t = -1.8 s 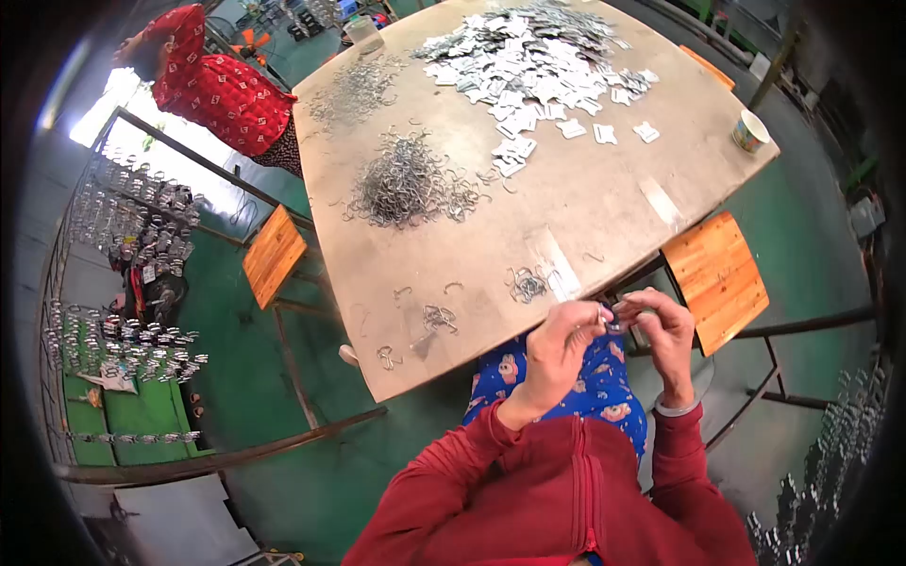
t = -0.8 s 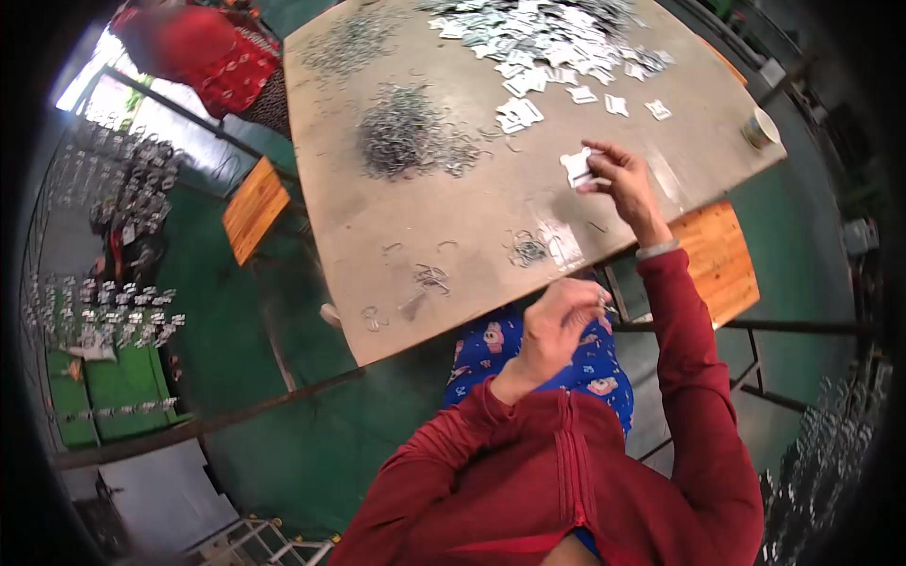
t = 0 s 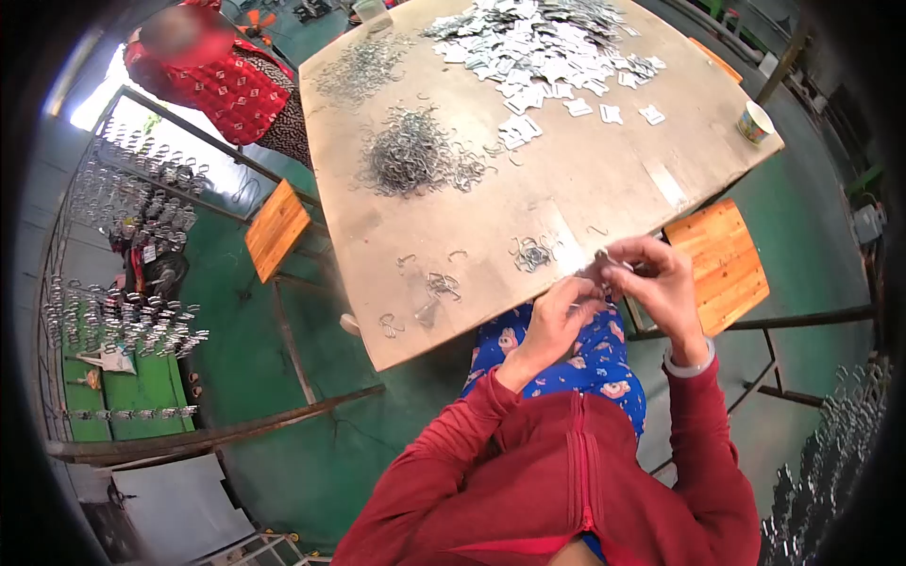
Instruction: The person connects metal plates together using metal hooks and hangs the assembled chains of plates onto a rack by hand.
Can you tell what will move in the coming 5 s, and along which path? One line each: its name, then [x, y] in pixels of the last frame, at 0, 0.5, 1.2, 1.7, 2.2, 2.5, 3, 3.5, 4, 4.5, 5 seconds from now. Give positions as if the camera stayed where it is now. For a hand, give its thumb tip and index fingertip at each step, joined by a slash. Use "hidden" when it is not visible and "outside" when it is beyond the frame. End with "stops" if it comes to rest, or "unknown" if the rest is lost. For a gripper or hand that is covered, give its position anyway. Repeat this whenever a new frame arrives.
chain of linked metal plates: [595, 300] [600, 283] [607, 316] [611, 317] [634, 290] [613, 269] [617, 296] [623, 309] [597, 296] [611, 270] [617, 301]
flat metal plate: [600, 269] [618, 245] [628, 297] [630, 299] hidden hidden hidden hidden hidden hidden hidden
flat metal plate: [610, 113] [610, 113] [610, 113] [610, 113] [610, 113] [611, 110] [629, 172] [625, 247] [615, 267] [613, 250] [625, 258]
small metal hook: hidden hidden [605, 241] [617, 270] [635, 284] [626, 290] [616, 289] [625, 281] hidden hidden hidden
left hand: [593, 302]/[594, 289] [516, 156]/[509, 157] [595, 255]/[598, 255] [615, 282]/[613, 276] [627, 293]/[629, 280] [621, 297]/[621, 286] [611, 295]/[612, 287] [619, 295]/[620, 293] [583, 270]/[579, 243] [480, 147]/[480, 148] [613, 236]/[613, 231]
right hand: [613, 271]/[609, 247] [621, 266]/[621, 256] [629, 295]/[628, 285] [627, 302]/[629, 292] [639, 156]/[629, 147] [614, 122]/[592, 104] [635, 166]/[639, 167] [637, 246]/[645, 247] [629, 273]/[639, 273] [629, 251]/[640, 254] [639, 261]/[644, 262]

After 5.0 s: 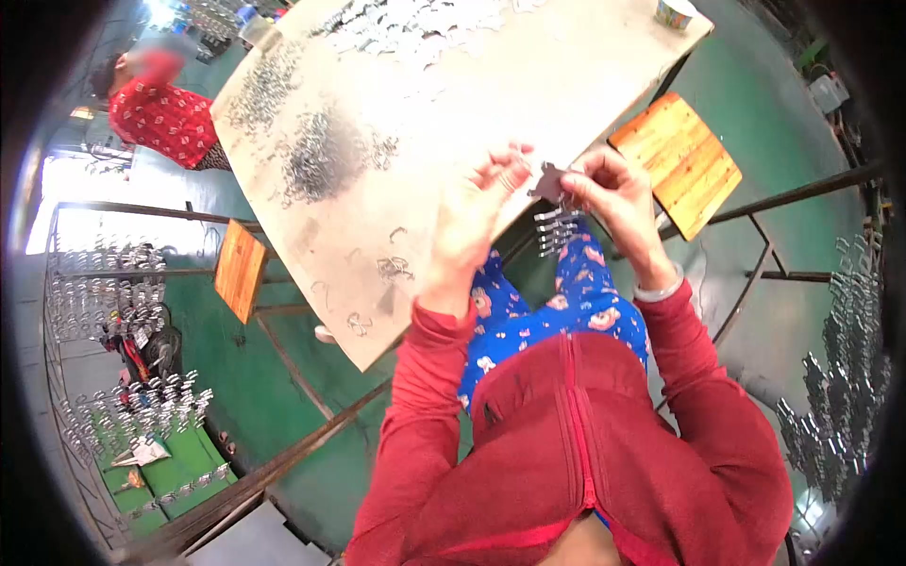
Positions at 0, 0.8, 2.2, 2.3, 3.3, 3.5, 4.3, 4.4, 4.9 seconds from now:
chain of linked metal plates: [556, 231] [550, 219] [542, 224] [541, 223] [549, 187] [575, 205] [605, 247] [609, 262] [798, 441]
flat metal plate: [413, 101] [413, 101] [511, 160] [515, 156] [547, 138] [572, 143] [609, 180] [639, 186] hidden
small metal hook: hidden hidden hidden hidden hidden hidden [577, 117] [605, 114] hidden
left hand: [522, 163]/[523, 157] [533, 188]/[531, 183] [530, 206]/[524, 204] [530, 202]/[524, 199] [394, 122]/[393, 118] [416, 109]/[418, 106] [587, 134]/[579, 132] [615, 133]/[602, 125] unknown
right hand: [566, 180]/[574, 180] [565, 200]/[566, 194] [530, 149]/[527, 142] [531, 143]/[528, 136] [575, 140]/[563, 123] [585, 138]/[568, 107] [619, 169]/[601, 137] [637, 169]/[624, 133] unknown

